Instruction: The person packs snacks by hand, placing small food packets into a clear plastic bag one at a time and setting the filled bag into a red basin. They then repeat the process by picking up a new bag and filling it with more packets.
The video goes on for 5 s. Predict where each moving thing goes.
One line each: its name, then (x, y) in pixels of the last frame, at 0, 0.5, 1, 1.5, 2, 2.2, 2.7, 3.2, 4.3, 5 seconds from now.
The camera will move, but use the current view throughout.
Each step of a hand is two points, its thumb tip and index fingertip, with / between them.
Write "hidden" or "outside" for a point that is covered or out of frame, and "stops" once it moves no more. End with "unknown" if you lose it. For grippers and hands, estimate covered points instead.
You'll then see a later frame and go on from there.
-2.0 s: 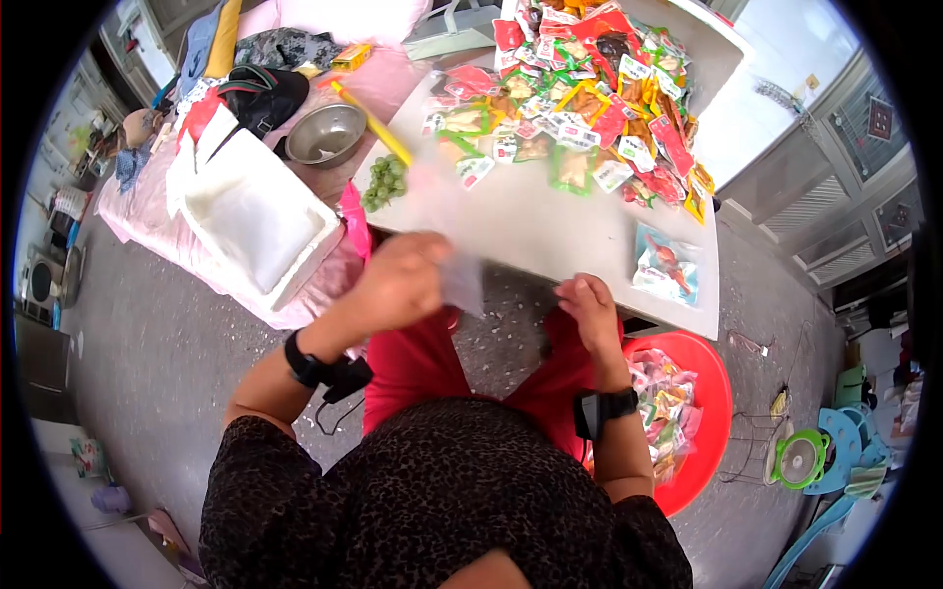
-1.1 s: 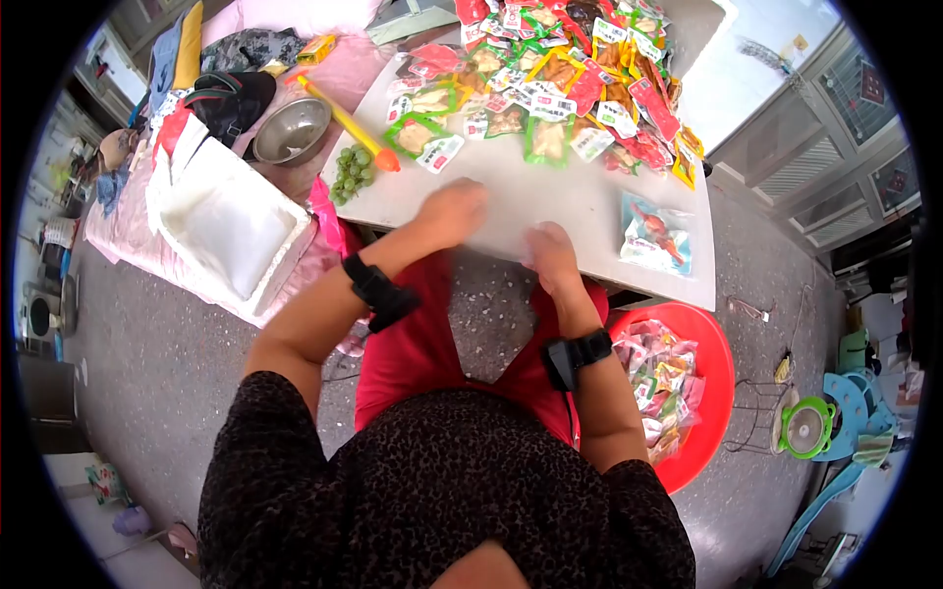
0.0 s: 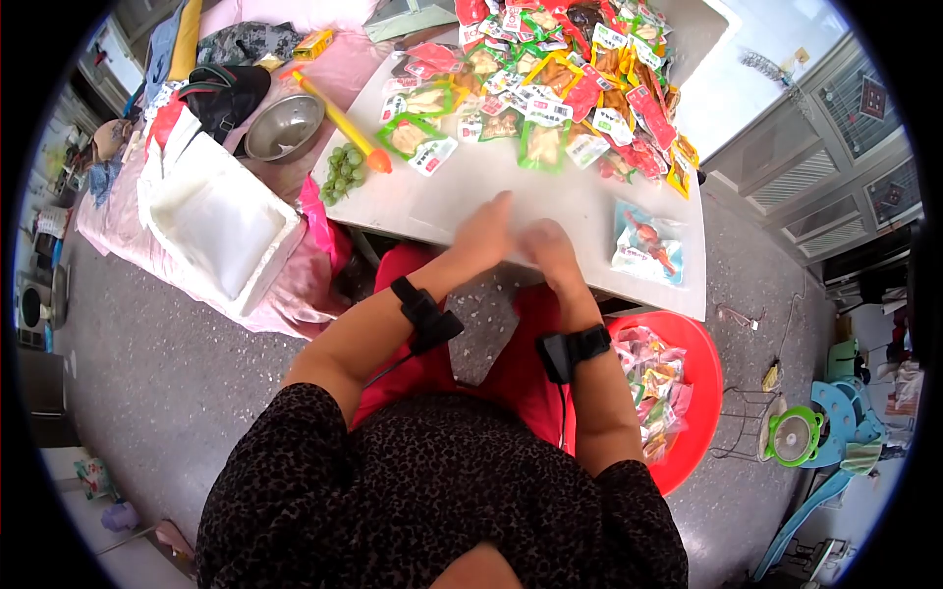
clear plastic bag: (479, 203) (471, 191) (475, 194) (483, 196) (492, 203) (496, 203) (493, 196) (500, 207) (500, 207) (492, 204)
green snack packet: (544, 140) (544, 140) (580, 171) (571, 235) (536, 223) (520, 210) (492, 187) (503, 198) hidden (502, 195)
green snack packet: (414, 143) (414, 143) (414, 143) (414, 143) (414, 143) (414, 143) (414, 143) (404, 133) (529, 200) (600, 256)
left hand: (509, 229)/(506, 196) (508, 234)/(516, 211) (515, 224)/(513, 217) (525, 225)/(519, 224) (535, 240)/(536, 237) (537, 243)/(538, 241) (528, 212)/(523, 209) (438, 156)/(431, 146) (494, 171)/(526, 170) (537, 248)/(530, 242)
right hand: (528, 229)/(525, 232) (551, 163)/(567, 159) (600, 176)/(600, 177) (594, 229)/(592, 229) (566, 232)/(567, 239) (557, 229)/(556, 233) (563, 224)/(564, 217) (571, 234)/(573, 224) (578, 223)/(570, 215) (617, 275)/(615, 269)

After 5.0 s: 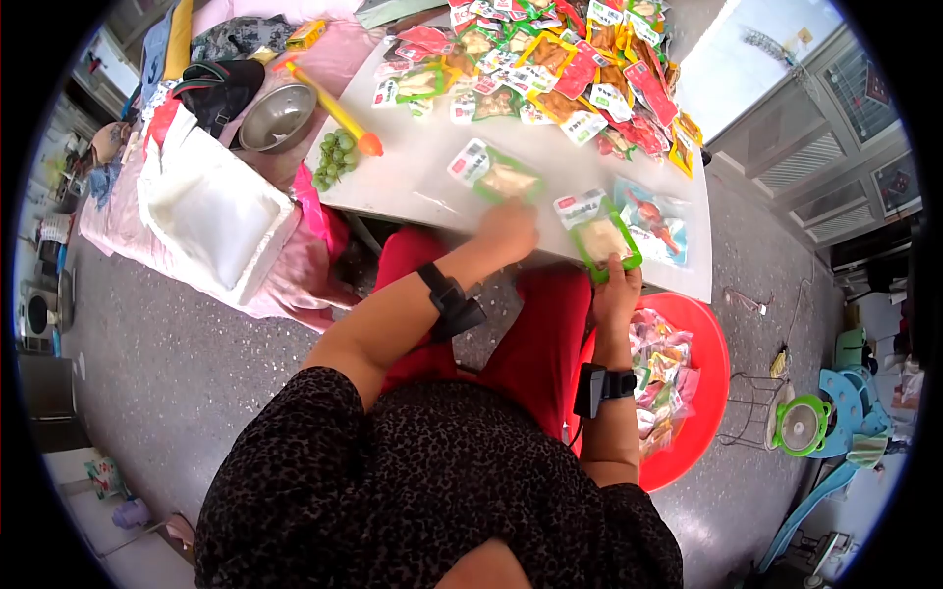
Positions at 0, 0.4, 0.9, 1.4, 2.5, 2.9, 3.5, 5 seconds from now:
clear plastic bag: (483, 183) (482, 184) (483, 192) (486, 196) stops
green snack packet: (598, 234) (571, 229) (500, 197) (469, 201) (492, 214) (492, 214) (484, 202) (473, 199)
green snack packet: (413, 84) (413, 84) (413, 84) (413, 84) (431, 63) (491, 137) (579, 233) (528, 217)
left hand: (533, 227)/(525, 221) (533, 218)/(527, 216) (535, 226)/(533, 223) (520, 211)/(513, 206) (413, 62)/(410, 62) (472, 115)/(483, 123) (548, 239)/(547, 224) (523, 241)/(520, 236)
right hand: (617, 254)/(615, 248) (590, 242)/(586, 234) (548, 214)/(544, 213) (560, 213)/(560, 208) (564, 215)/(569, 207) (577, 195)/(576, 189) (601, 253)/(605, 235) (552, 230)/(555, 233)

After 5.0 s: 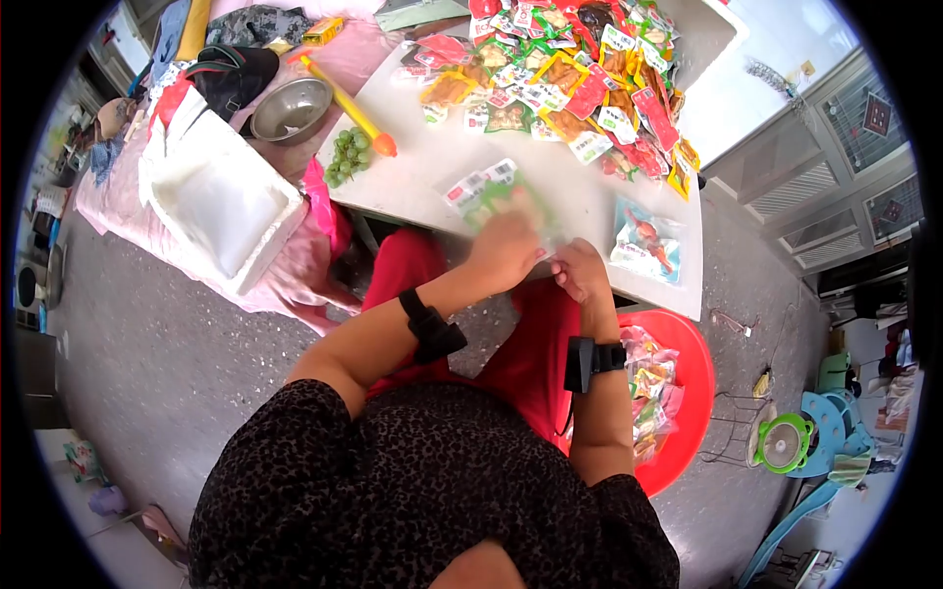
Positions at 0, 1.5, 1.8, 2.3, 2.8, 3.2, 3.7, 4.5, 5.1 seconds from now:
clear plastic bag: (501, 206) (550, 304) (674, 360) (672, 377) (652, 367) stops
clear plastic bag: hidden hidden hidden hidden hidden hidden hidden (500, 220) (478, 199)
left hand: (531, 251)/(529, 246) (525, 242)/(531, 239) (535, 288)/(539, 288) (457, 293)/(457, 291) (454, 282)/(454, 282) (296, 199)/(291, 187) (237, 211)/(233, 217) (451, 267)/(455, 261) (426, 199)/(432, 194)
right hand: (557, 243)/(560, 246) (568, 292)/(573, 270) (629, 356)/(631, 351) (690, 380)/(691, 382) (644, 337)/(644, 335) (582, 303)/(584, 297) (557, 298)/(559, 293) (573, 246)/(551, 242) (518, 222)/(519, 214)

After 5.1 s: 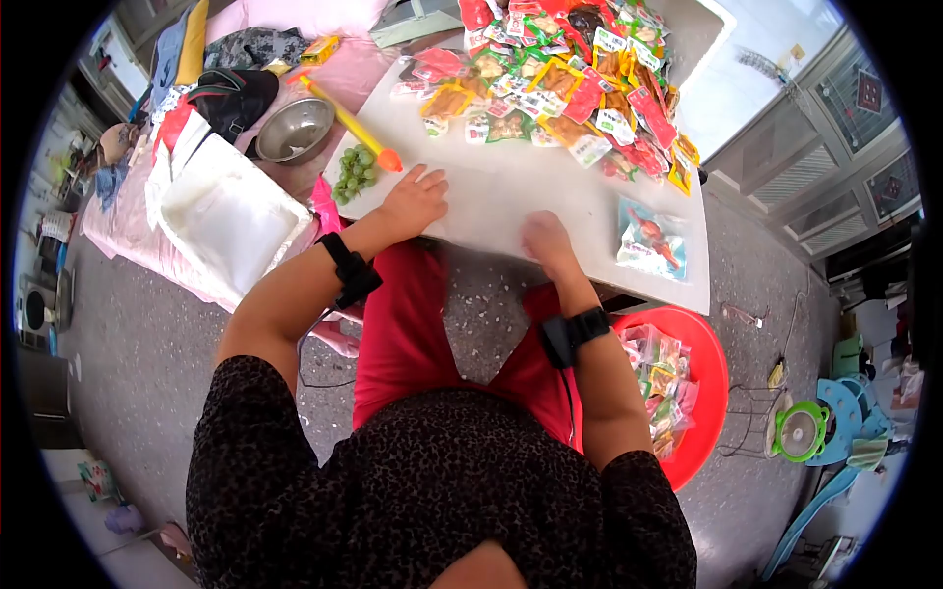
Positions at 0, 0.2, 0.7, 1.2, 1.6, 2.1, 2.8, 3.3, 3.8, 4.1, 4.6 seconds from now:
clear plastic bag: (483, 209) (482, 210) (468, 192) (463, 195) (464, 185) stops
yellow snack packet: (572, 135) (572, 135) (572, 135) (572, 135) (572, 135) (572, 135) (575, 176) (561, 225) (552, 233) (542, 212) (524, 214)
left hand: (433, 212)/(439, 206) (462, 204)/(464, 197) (502, 215)/(496, 219) (496, 214)/(498, 218) (495, 214)/(492, 202) (493, 213)/(490, 211) (500, 218)/(498, 214) (510, 215)/(509, 212) (509, 213)/(507, 212) (516, 219)/(519, 211) (513, 220)/(525, 205)
right hand: (524, 229)/(524, 221) (516, 226)/(518, 217) (506, 225)/(507, 219) (510, 210)/(508, 212) (504, 206)/(498, 208) (584, 164)/(592, 159) (591, 185)/(594, 172) (585, 229)/(582, 215) (579, 230)/(571, 220) (556, 213)/(555, 202) (547, 223)/(543, 225)

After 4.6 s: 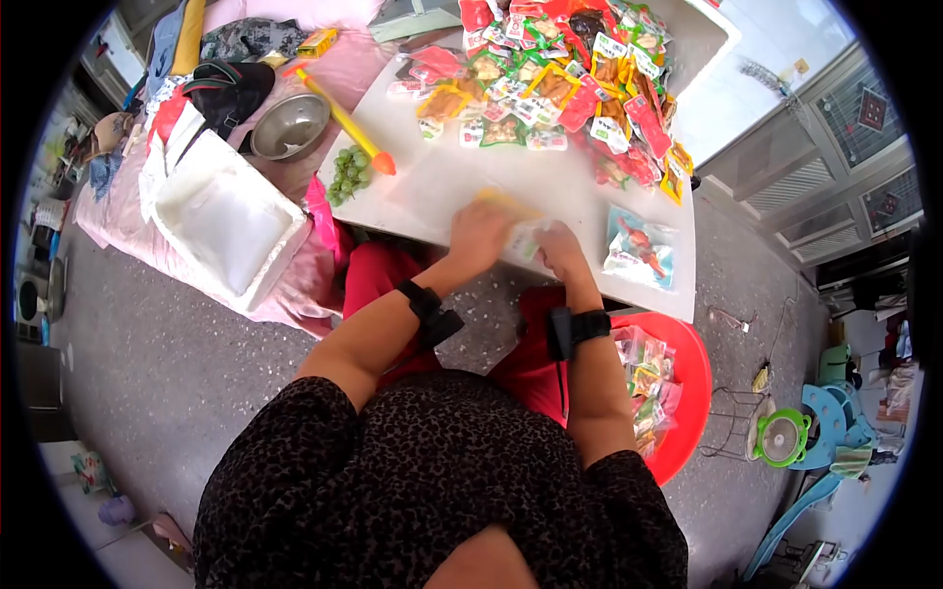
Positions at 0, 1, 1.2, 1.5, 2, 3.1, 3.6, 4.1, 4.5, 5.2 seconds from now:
yellow snack packet: (514, 221) (472, 191) (466, 190) (473, 196) (473, 196) (470, 194) (471, 192) (469, 193) (454, 188) (449, 187)
yellow snack packet: (441, 106) (441, 106) (441, 106) (441, 106) (448, 97) (563, 233) (553, 244) (534, 236) (504, 222) (468, 214)
left hand: (503, 229)/(516, 215) (505, 232)/(504, 230) (506, 225)/(505, 218) (474, 143)/(468, 121) (427, 117)/(425, 111) (517, 243)/(510, 236) (495, 226)/(492, 230) (507, 227)/(509, 226) (510, 235)/(511, 230) (509, 245)/(505, 244)
right hand: (537, 231)/(533, 233) (512, 224)/(512, 224) (524, 218)/(523, 212) (535, 229)/(537, 217) (534, 228)/(536, 219) (582, 244)/(578, 237) (575, 250)/(571, 240) (553, 240)/(548, 231) (528, 229)/(524, 225) (520, 233)/(518, 233)

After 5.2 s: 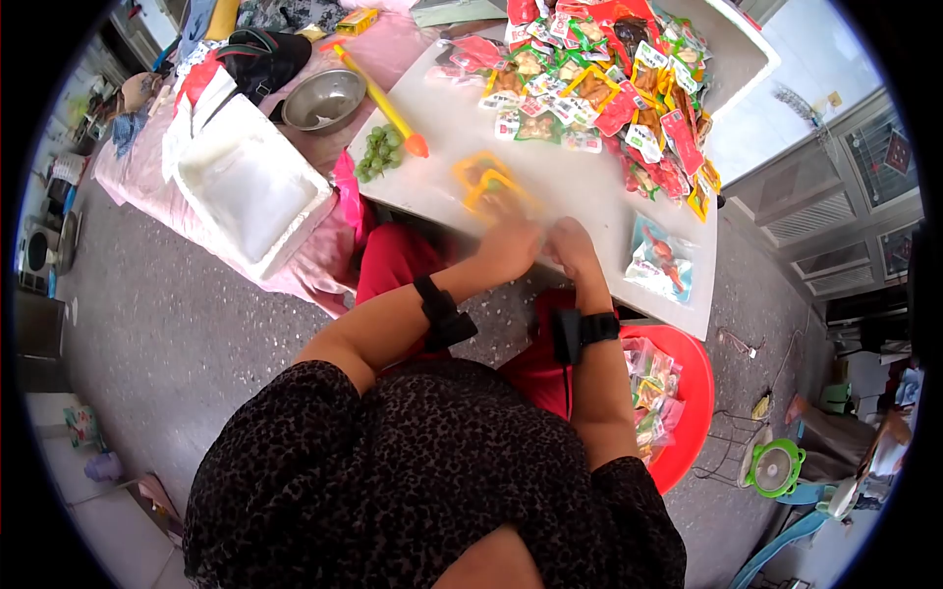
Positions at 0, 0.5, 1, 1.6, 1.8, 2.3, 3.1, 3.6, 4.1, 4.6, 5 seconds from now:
yellow snack packet: (501, 203) (473, 194) (492, 192) (492, 192) (492, 192) (481, 192) (468, 193) (468, 191) (470, 193) (466, 192) (458, 196)
yellow snack packet: (502, 88) (502, 88) (502, 88) (510, 95) (525, 118) (546, 205) (580, 263) (561, 267) (545, 240) (523, 220) (498, 206)
left hand: (537, 240)/(532, 239) (530, 235)/(526, 233) (510, 119)/(505, 110) (508, 87)/(503, 85) (506, 97)/(506, 97) (518, 172)/(538, 170) (514, 240)/(513, 221) (517, 227)/(517, 218) (523, 231)/(529, 223) (529, 235)/(548, 227) (528, 250)/(532, 239)
right hand: (548, 230)/(546, 229) (532, 224)/(525, 217) (571, 229)/(574, 223) (571, 229)/(576, 224) (575, 229)/(579, 225) (584, 230)/(573, 225) (607, 281)/(602, 279) (592, 279)/(585, 274) (562, 245)/(557, 240) (549, 242)/(541, 234) (529, 242)/(521, 240)

